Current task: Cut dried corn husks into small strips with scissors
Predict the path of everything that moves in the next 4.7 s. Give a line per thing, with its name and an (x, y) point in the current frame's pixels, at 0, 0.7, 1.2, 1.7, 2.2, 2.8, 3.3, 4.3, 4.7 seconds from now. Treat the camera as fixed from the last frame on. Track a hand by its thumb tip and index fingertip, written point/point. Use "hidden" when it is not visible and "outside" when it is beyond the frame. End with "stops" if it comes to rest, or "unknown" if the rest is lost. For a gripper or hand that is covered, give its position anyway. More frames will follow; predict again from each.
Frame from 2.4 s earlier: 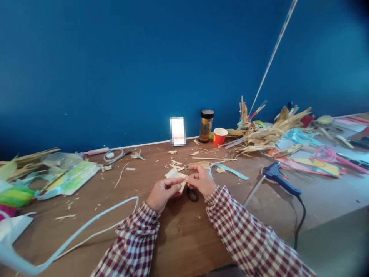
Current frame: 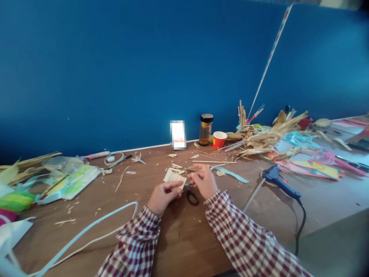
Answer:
black-handled scissors: (190, 195) (188, 189) (189, 187) (191, 181) (183, 177) (175, 195) (175, 196) (171, 196) (172, 195)
wide pale corn husk piece: (175, 179) (163, 174) (159, 172) (154, 171) (153, 171) stops
left hand: (182, 189)/(182, 182) (170, 180)/(168, 173) (165, 178)/(164, 171) (159, 177)/(158, 169) (156, 176)/(155, 168) (156, 176)/(154, 169) stops
right hand: (191, 174)/(192, 168) (186, 199)/(191, 190) (192, 195)/(194, 192) (195, 183)/(194, 185) (185, 184)/(182, 176) (176, 199)/(174, 198) (175, 200)/(174, 200) (173, 198)/(171, 199) (173, 195)/(171, 199)

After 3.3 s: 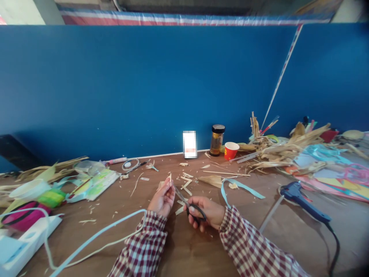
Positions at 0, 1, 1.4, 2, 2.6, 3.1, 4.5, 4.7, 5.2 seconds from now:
black-handled scissors: (189, 205) (185, 205) (186, 204) (202, 190) (201, 195) (202, 201) (206, 208) stops
wide pale corn husk piece: (168, 182) (167, 182) (167, 182) (162, 181) (168, 180) (171, 182) (184, 185) (182, 184) (168, 179)
left hand: (169, 185)/(167, 178) (170, 186)/(168, 180) (170, 186)/(168, 179) (166, 183)/(164, 178) (173, 184)/(172, 179) (178, 185)/(174, 178) (189, 193)/(187, 184) (187, 191)/(185, 183) (174, 182)/(170, 175)
right hand: (188, 209)/(186, 209) (186, 208)/(183, 209) (186, 205)/(183, 208) (201, 199)/(203, 191) (203, 204)/(204, 188) (202, 200)/(200, 190) (194, 195)/(195, 201) (195, 194)/(195, 200) (196, 191)/(196, 196)

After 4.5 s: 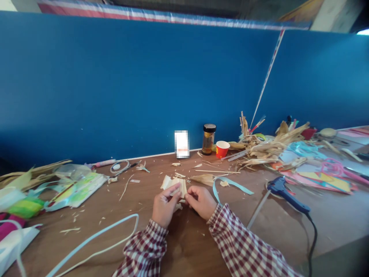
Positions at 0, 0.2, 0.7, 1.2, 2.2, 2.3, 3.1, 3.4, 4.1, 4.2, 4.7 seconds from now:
wide pale corn husk piece: (176, 185) (174, 184) (159, 180) (161, 180) (182, 185) (182, 186) (184, 186) stops
left hand: (181, 193)/(179, 184) (179, 191)/(177, 183) (166, 183)/(161, 176) (168, 185)/(161, 173) (177, 188)/(179, 185) (178, 189)/(179, 186) (183, 195)/(180, 194) (183, 196)/(180, 195) (185, 196)/(180, 197) (185, 196)/(180, 196) (182, 193)/(180, 190)
right hand: (186, 195)/(186, 201) (186, 194)/(187, 200) (188, 191)/(188, 196) (187, 195)/(189, 200) (186, 191)/(185, 192) (187, 191)/(185, 192) (187, 191)/(187, 193) (187, 192)/(188, 191) (186, 193)/(189, 193) (187, 193)/(190, 193) (189, 191)/(193, 190)

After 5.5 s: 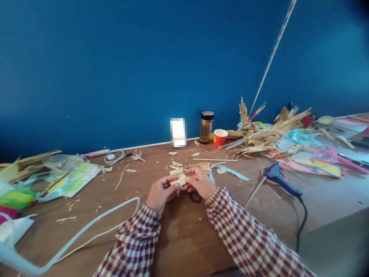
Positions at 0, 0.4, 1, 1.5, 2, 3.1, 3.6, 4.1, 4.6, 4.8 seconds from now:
black-handled scissors: (194, 195) (194, 195) (194, 195) (194, 195) (194, 195) (194, 195) (194, 195) (194, 195) (191, 187) (190, 187)
wide pale corn husk piece: (179, 180) (178, 177) (178, 178) (181, 181) (180, 185) (177, 181) (176, 179) (177, 178) (164, 173) (160, 172)
left hand: (181, 184)/(178, 179) (180, 184)/(176, 179) (181, 184)/(177, 179) (182, 191)/(183, 179) (183, 191)/(185, 179) (183, 190)/(183, 178) (182, 187)/(182, 176) (186, 191)/(186, 185) (172, 179)/(170, 171) (168, 176)/(165, 169)
right hand: (186, 178)/(187, 173) (188, 172)/(186, 173) (185, 179)/(186, 175) (187, 180)/(189, 171) (186, 184)/(187, 174) (184, 179)/(187, 172) (182, 184)/(186, 177) (185, 178)/(188, 173) (189, 192)/(195, 187) (189, 194)/(193, 188)

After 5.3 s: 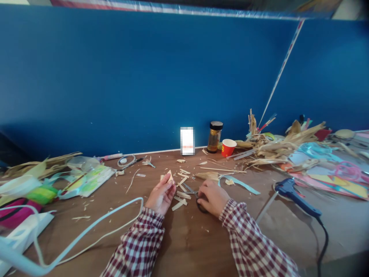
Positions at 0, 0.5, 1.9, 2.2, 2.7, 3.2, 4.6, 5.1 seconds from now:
black-handled scissors: (198, 196) (202, 190) (187, 200) (187, 201) (187, 201) (187, 200) (187, 199) (197, 191)
right hand: (200, 200)/(201, 197) (204, 192)/(203, 195) (187, 202)/(184, 207) (188, 202)/(184, 207) (189, 201)/(184, 206) (189, 200)/(185, 206) (189, 196)/(185, 203) (192, 194)/(194, 190)

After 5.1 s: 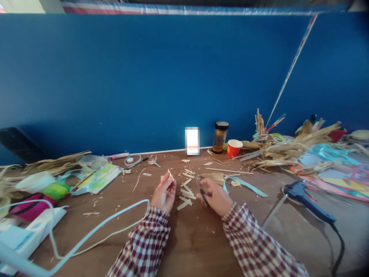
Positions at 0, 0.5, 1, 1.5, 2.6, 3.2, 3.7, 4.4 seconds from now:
black-handled scissors: (202, 192) (205, 192) (209, 203) stops
wide pale corn husk piece: (168, 176) (172, 176) (182, 180) (189, 185) (174, 180) (178, 179) stops
left hand: (170, 179)/(167, 173) (175, 180)/(174, 173) (187, 186)/(185, 177) (193, 190)/(184, 172) (176, 181)/(170, 172) (181, 183)/(172, 172) (180, 185)/(182, 180) (177, 183)/(177, 180)
right hand: (197, 194)/(199, 190) (206, 201)/(207, 194) (192, 196)/(197, 187) (195, 194)/(199, 188) (199, 189)/(201, 187) (198, 188)/(199, 190) (205, 182)/(204, 180) (205, 181)/(206, 178)

